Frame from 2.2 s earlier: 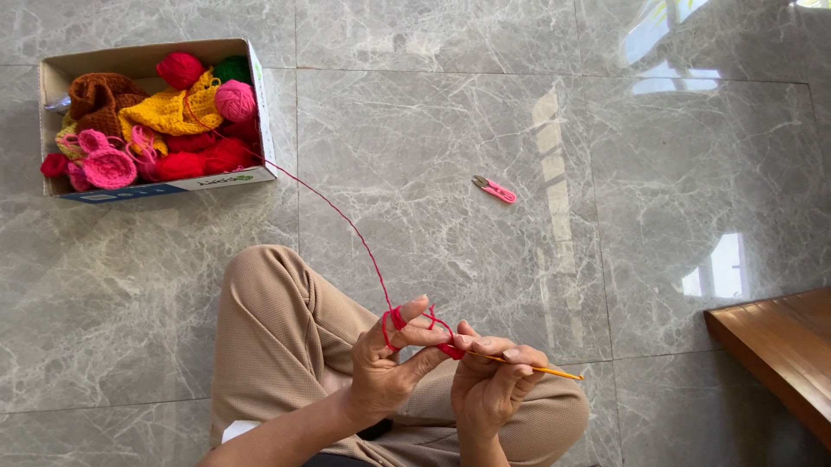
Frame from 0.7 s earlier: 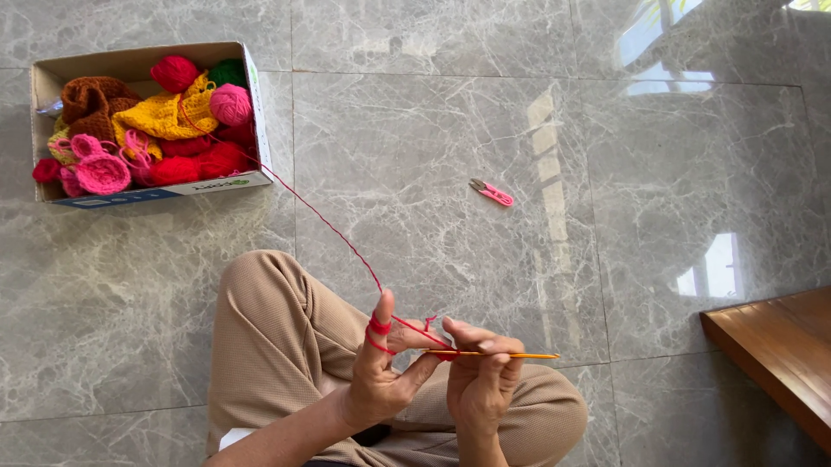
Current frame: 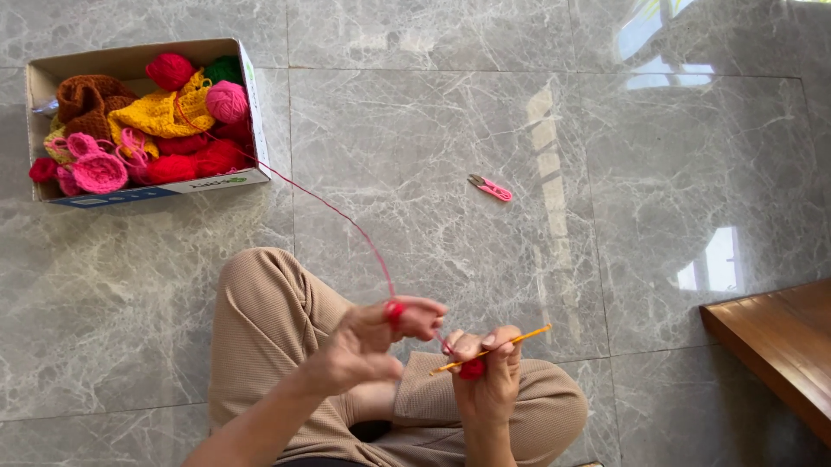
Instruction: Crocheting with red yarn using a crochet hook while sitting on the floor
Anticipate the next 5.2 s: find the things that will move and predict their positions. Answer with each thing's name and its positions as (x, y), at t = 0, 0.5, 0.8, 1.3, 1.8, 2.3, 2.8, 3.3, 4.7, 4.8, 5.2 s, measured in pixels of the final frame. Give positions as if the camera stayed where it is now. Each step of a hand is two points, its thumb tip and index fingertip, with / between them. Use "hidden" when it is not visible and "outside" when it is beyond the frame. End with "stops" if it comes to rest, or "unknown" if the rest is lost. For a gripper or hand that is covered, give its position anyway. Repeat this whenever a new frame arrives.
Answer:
orange crochet hook: (491, 350) (498, 372) (488, 383) (502, 346) (514, 356) (515, 357) (506, 407) (472, 408) (479, 399) (480, 400) (494, 397)
small red crochet piece with yarn: (471, 368) (457, 358) (452, 362) (454, 352) (441, 347) (439, 351) (438, 349) (447, 330) (430, 361) (431, 361) (434, 346)
left hand: (404, 371)/(410, 321) (450, 370)/(437, 284) (450, 359)/(449, 299) (447, 361)/(438, 299) (438, 356)/(432, 319) (437, 357)/(438, 343) (442, 352)/(439, 341) (446, 342)/(428, 295) (422, 365)/(420, 273) (419, 361)/(422, 274) (424, 351)/(432, 273)
right hand: (511, 352)/(491, 348) (490, 368)/(481, 360) (481, 374)/(473, 370) (517, 351)/(500, 338) (519, 364)/(505, 349) (516, 364)/(502, 352) (496, 404)/(493, 386) (465, 399)/(472, 390) (471, 399)/(468, 396) (471, 399)/(469, 395) (483, 391)/(478, 391)

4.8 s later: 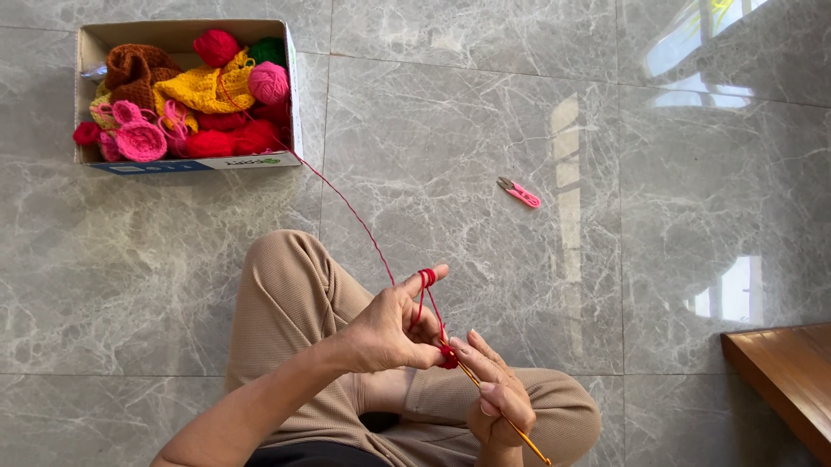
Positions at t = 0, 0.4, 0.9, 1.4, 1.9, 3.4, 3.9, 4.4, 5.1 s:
orange crochet hook: (495, 402) (509, 401) (513, 360) (495, 350) (477, 351) (521, 363) (515, 355) (478, 361) (509, 358)
small red crochet piece with yarn: (448, 358) (452, 344) (461, 351) (467, 342) (455, 336) (450, 352) (453, 348) (460, 346) (431, 336)
left hand: (435, 357)/(445, 271) (442, 348)/(456, 271) (452, 354)/(465, 296) (455, 348)/(445, 272) (457, 352)/(431, 265) (441, 358)/(448, 275) (445, 353)/(450, 272) (453, 354)/(445, 280) (417, 333)/(448, 298)
right hand: (487, 400)/(483, 397) (499, 394)/(492, 394) (526, 368)/(513, 355) (500, 361)/(494, 346) (461, 344)/(462, 337) (537, 375)/(522, 356) (535, 365)/(521, 351) (468, 357)/(470, 355) (521, 364)/(512, 354)

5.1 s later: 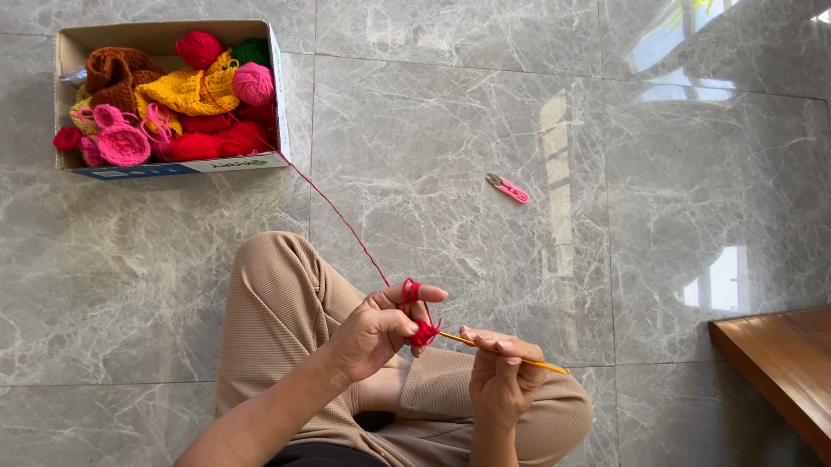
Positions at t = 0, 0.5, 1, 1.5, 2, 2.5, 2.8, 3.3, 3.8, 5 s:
orange crochet hook: (501, 353) (481, 348) (492, 335) (498, 336) (495, 343) (490, 340) (487, 347) (488, 359) (462, 359) (509, 345)
small red crochet piece with yarn: (423, 333) (448, 341) (467, 346) (477, 350) (466, 352) (457, 340) (457, 345) (453, 347) (448, 341) (447, 343)
left hand: (410, 331)/(439, 295) (444, 339)/(453, 294) (435, 338)/(435, 319) (381, 302)/(380, 289) (403, 280)/(395, 268) (439, 338)/(433, 257) (448, 345)/(445, 277) (443, 347)/(431, 280) (445, 352)/(408, 259) (442, 348)/(443, 303)
right hand: (513, 358)/(504, 348) (483, 354)/(475, 340) (512, 344)/(496, 332) (517, 341)/(503, 331) (514, 349)/(499, 335) (499, 352)/(490, 338) (491, 356)/(482, 341) (487, 363)/(484, 355) (452, 354)/(452, 354) (526, 353)/(515, 332)

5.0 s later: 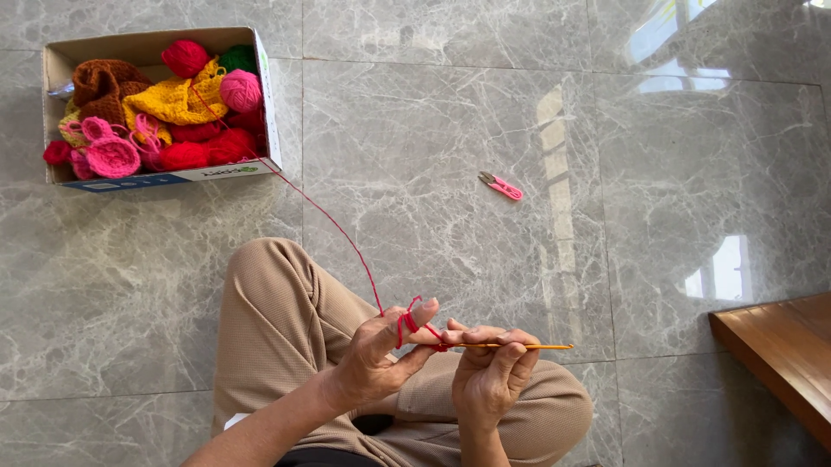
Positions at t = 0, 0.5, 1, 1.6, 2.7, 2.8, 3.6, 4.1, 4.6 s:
orange crochet hook: (504, 345) (502, 344) (508, 388) (494, 345) (518, 353) (520, 352) (503, 400) (478, 380) (507, 388)
small red crochet piece with yarn: (441, 345) (442, 348) (441, 340) (450, 340) (447, 343) (447, 343) (452, 333) (460, 342) (445, 341)
left hand: (437, 350)/(435, 305) (439, 354)/(436, 312) (440, 346)/(432, 306) (451, 351)/(423, 286) (445, 355)/(438, 301) (443, 354)/(439, 305) (449, 339)/(442, 300) (455, 353)/(447, 288) (442, 347)/(439, 271)
right hand: (521, 353)/(510, 332) (522, 350)/(505, 335) (506, 391)/(501, 374) (506, 357)/(496, 341) (530, 363)/(511, 348) (532, 362)/(514, 347) (499, 399)/(485, 385) (473, 383)/(471, 373) (504, 389)/(499, 374)

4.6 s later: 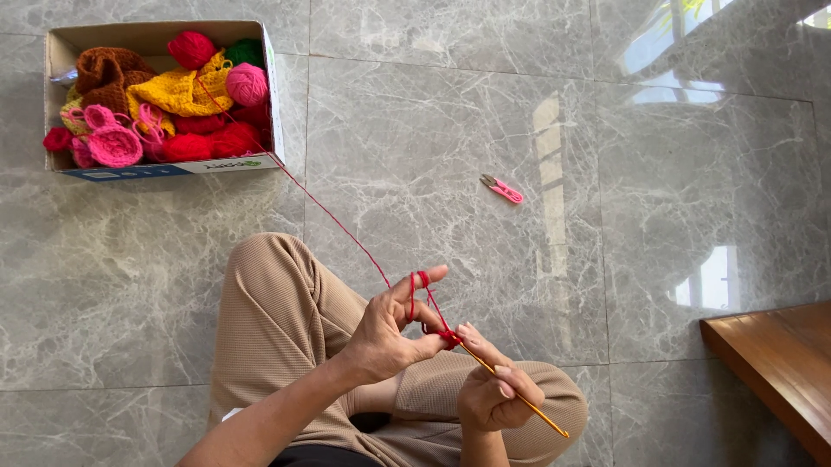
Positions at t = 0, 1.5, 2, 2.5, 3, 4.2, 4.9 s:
orange crochet hook: (510, 387) (467, 342) (497, 357) (503, 354) (480, 348) (489, 364) (488, 348)
small red crochet piece with yarn: (449, 339) (451, 329) (438, 330) (427, 325) (453, 339) (413, 317) (443, 329)
left hand: (446, 344)/(443, 269) (448, 336)/(444, 277) (431, 334)/(439, 277) (421, 331)/(433, 308) (451, 345)/(412, 253) (402, 320)/(423, 261) (437, 340)/(437, 279)
right hand: (508, 388)/(502, 372) (460, 336)/(459, 339) (494, 358)/(496, 349) (508, 357)/(504, 347) (469, 345)/(473, 344) (492, 367)/(488, 360) (489, 357)/(487, 345)

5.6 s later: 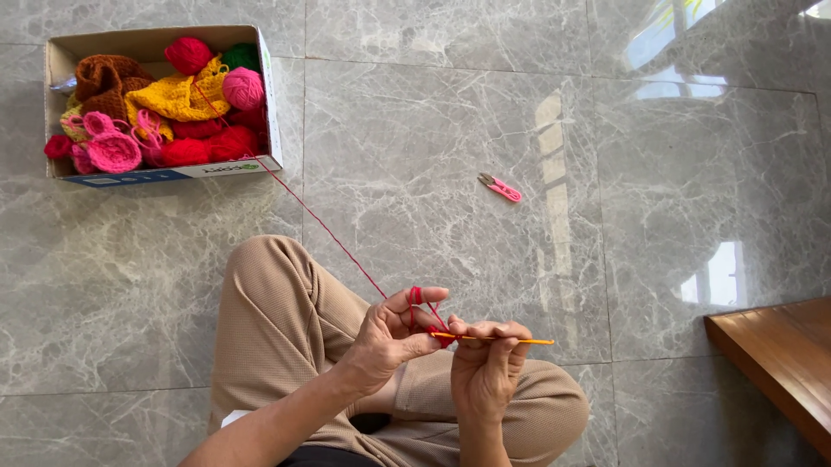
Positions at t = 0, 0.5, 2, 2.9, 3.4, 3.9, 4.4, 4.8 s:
orange crochet hook: (492, 339) (508, 350) (514, 362) (480, 353) (476, 349) (503, 350) (478, 343) (482, 357)
small red crochet piece with yarn: (441, 337) (431, 336) (440, 336) (454, 336) (447, 334) (427, 324) (453, 336) (442, 337)
left hand: (436, 345)/(442, 293) (433, 348)/(439, 299) (433, 343)/(447, 302) (448, 344)/(445, 279) (438, 337)/(448, 291) (420, 329)/(414, 304) (450, 346)/(415, 259) (433, 345)/(441, 268)
right hand: (513, 347)/(501, 329) (519, 360)/(508, 342) (527, 373)/(514, 357) (481, 359)/(480, 351) (476, 354)/(475, 350) (515, 361)/(505, 345) (473, 341)/(475, 339) (485, 362)/(483, 356)

